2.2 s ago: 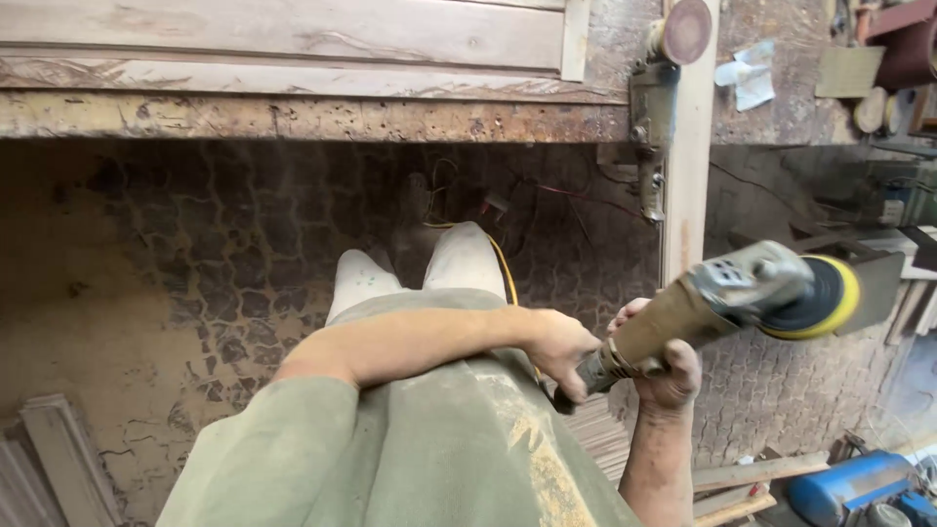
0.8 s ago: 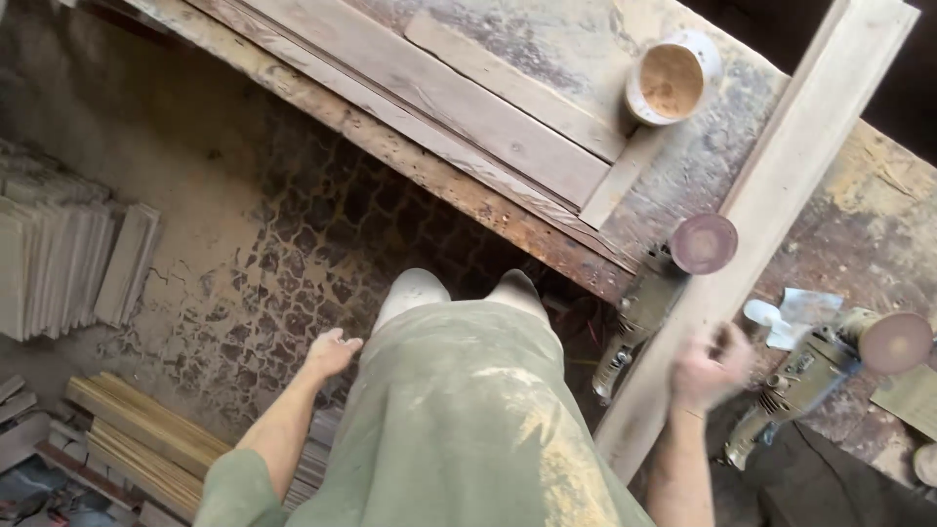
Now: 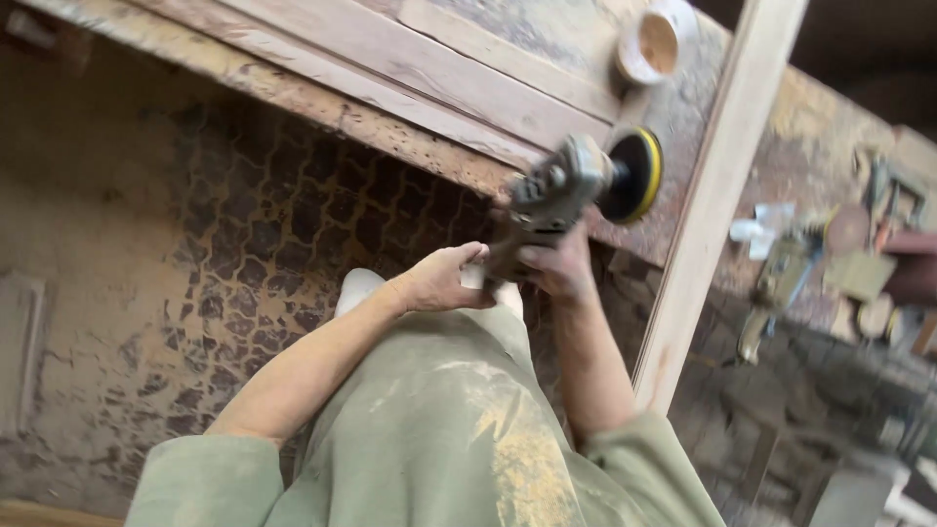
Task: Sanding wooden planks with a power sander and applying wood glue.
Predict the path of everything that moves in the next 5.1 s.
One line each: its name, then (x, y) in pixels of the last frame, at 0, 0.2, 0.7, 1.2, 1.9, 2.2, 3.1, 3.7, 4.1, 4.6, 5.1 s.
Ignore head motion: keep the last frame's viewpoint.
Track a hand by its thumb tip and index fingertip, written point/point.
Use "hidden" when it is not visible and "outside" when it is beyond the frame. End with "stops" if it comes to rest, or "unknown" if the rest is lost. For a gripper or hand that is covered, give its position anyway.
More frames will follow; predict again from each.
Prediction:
olive power sander with red cord: (549, 205) (470, 197) (446, 174) (493, 151) (571, 176) (517, 119) (464, 108) (440, 88) (447, 125) outside outside
left hand: (487, 297)/(488, 259) (438, 308)/(430, 299) (395, 310)/(382, 306) (414, 294)/(394, 282) (492, 277)/(472, 271) (416, 251)/(404, 273) (406, 241)/(396, 259) (407, 214)/(399, 238) (409, 189)/(394, 211) (19, 90)/(61, 140) (128, 121)/(148, 158)
right hand: (525, 257)/(520, 192) (459, 243)/(434, 184) (381, 224)/(386, 204) (423, 207)/(422, 189) (536, 210)/(519, 202) (439, 184)/(438, 177) (420, 177)/(418, 172) (412, 149)/(413, 143) (445, 156)/(443, 152) outside/(36, 15) (109, 48)/(140, 57)

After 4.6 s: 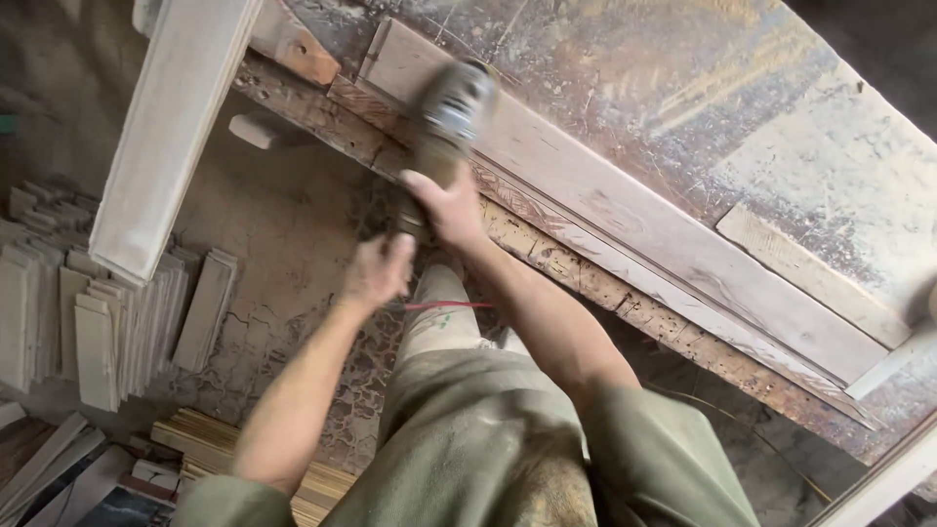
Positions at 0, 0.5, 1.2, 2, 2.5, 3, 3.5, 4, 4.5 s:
olive power sander with red cord: (442, 143) (547, 206) (358, 114) (776, 369) (453, 178) (480, 215) (848, 472) outside (921, 415)
left hand: (407, 237)/(407, 262) (498, 291)/(490, 310) (348, 223)/(364, 252) (727, 405)/(683, 384) (411, 268)/(404, 289) (443, 305)/(445, 327) (780, 501)/(748, 476) outside/(771, 516) (653, 425)/(646, 387)
right hand: (409, 177)/(429, 156) (518, 240)/(518, 224) (327, 162)/(350, 145) (759, 374)/(739, 352) (425, 219)/(431, 193) (467, 271)/(471, 230) (856, 486)/(825, 456) outside (892, 430)/(923, 433)

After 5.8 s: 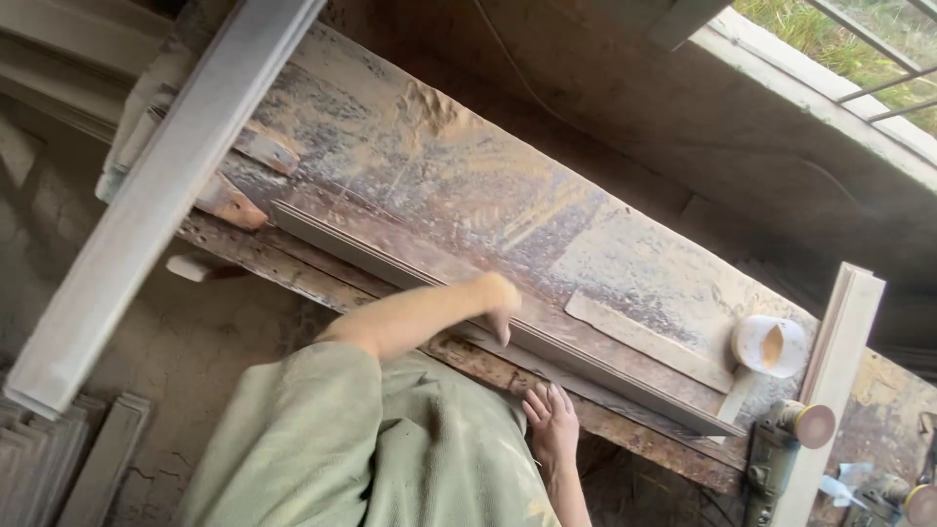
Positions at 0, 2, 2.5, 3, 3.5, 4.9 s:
long pale grooved wooden plank: (832, 388) (832, 388) (824, 465) (841, 475) (839, 473) (495, 319)
left hand: (504, 343)/(503, 316) (367, 233)/(343, 211) (500, 343)/(484, 316) (537, 373)/(525, 345) (602, 407)/(591, 389) (463, 294)/(458, 274)
right hand: (554, 389)/(555, 382) (560, 480)/(569, 481) outside outside outside (615, 394)/(633, 379)

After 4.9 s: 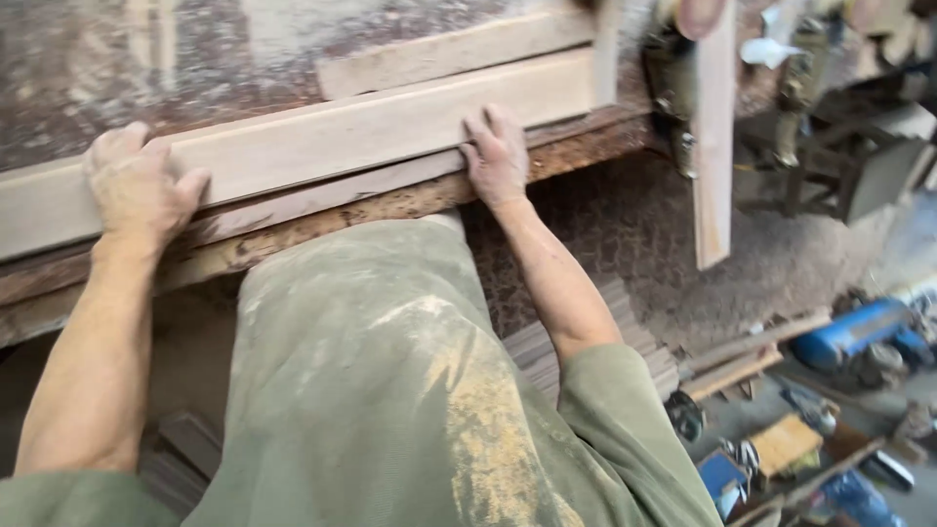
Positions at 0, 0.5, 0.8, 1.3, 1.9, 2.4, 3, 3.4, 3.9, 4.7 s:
olive power sander with red cord: (671, 81) (671, 81) (671, 81) (661, 92) (414, 211) (358, 216) (583, 135) (623, 134) (498, 170) (586, 160)
long pale grooved wooden plank: (307, 146) (339, 141) (260, 165) stops
left hand: (203, 179)/(169, 160) (268, 208)/(236, 213) (424, 240)/(402, 231) (522, 240)/(496, 223) (446, 309)/(434, 292) (413, 301)/(404, 298) (546, 221)/(536, 239) (572, 219)/(557, 228) (485, 261)/(484, 266) (547, 240)/(529, 244)
right hand: (464, 147)/(470, 117) (490, 146)/(502, 117) (659, 102)/(718, 70) (638, 122)/(637, 96) (400, 253)/(400, 221) (360, 253)/(346, 228) (563, 166)/(549, 148) (604, 165)/(588, 154) (488, 214)/(480, 183) (561, 189)/(550, 180)

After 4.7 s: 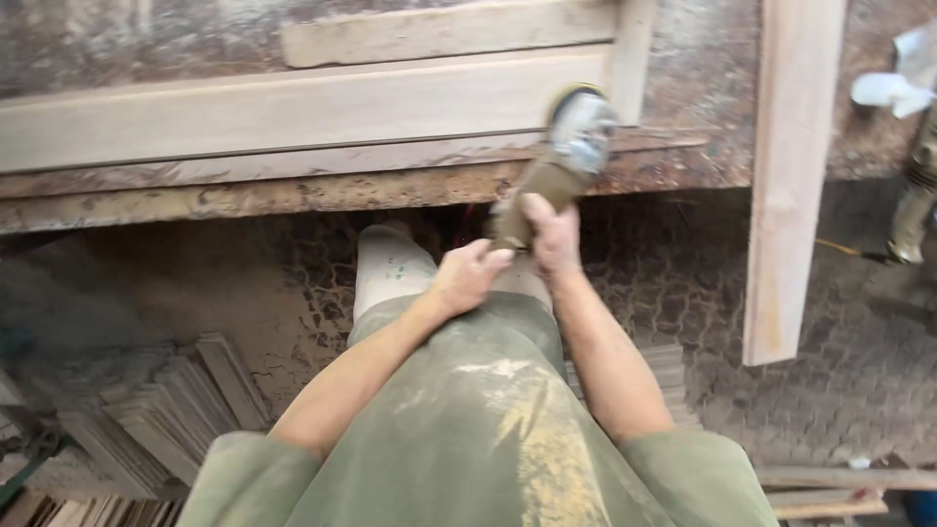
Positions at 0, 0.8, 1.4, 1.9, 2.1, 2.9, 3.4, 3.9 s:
olive power sander with red cord: (558, 173) (107, 208) (180, 221) (550, 164) (444, 163) (25, 203) (232, 188) outside
left hand: (506, 254)/(496, 254) (156, 290)/(193, 302) (195, 313)/(239, 315) (510, 228)/(494, 239) (411, 236)/(414, 245) (91, 287)/(148, 295) (247, 272)/(270, 273) (11, 285)/(85, 293)
right hand: (523, 199)/(521, 187) (77, 251)/(101, 216) (162, 270)/(185, 230) (555, 171)/(537, 158) (449, 181)/(438, 167) (7, 254)/(52, 215) (206, 223)/(223, 201) outside

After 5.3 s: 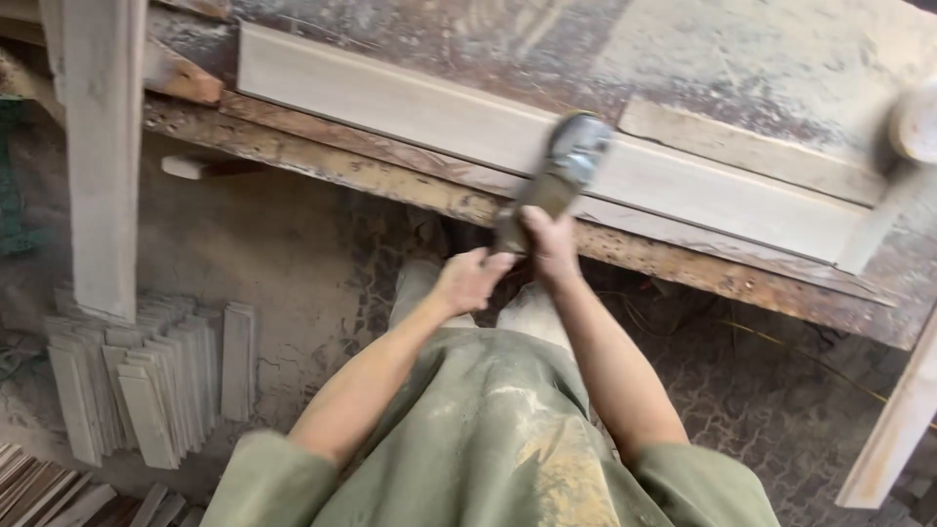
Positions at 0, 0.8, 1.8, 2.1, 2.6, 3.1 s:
olive power sander with red cord: (553, 186) (479, 218) (826, 466) outside outside outside
left hand: (511, 257)/(503, 273) (444, 292)/(446, 314) (712, 487)/(709, 452) outside (589, 352)/(568, 326) (635, 310)/(610, 288)
right hand: (533, 212)/(531, 200) (459, 252)/(466, 221) (805, 487)/(796, 455) outside (891, 351)/outside (925, 284)/outside

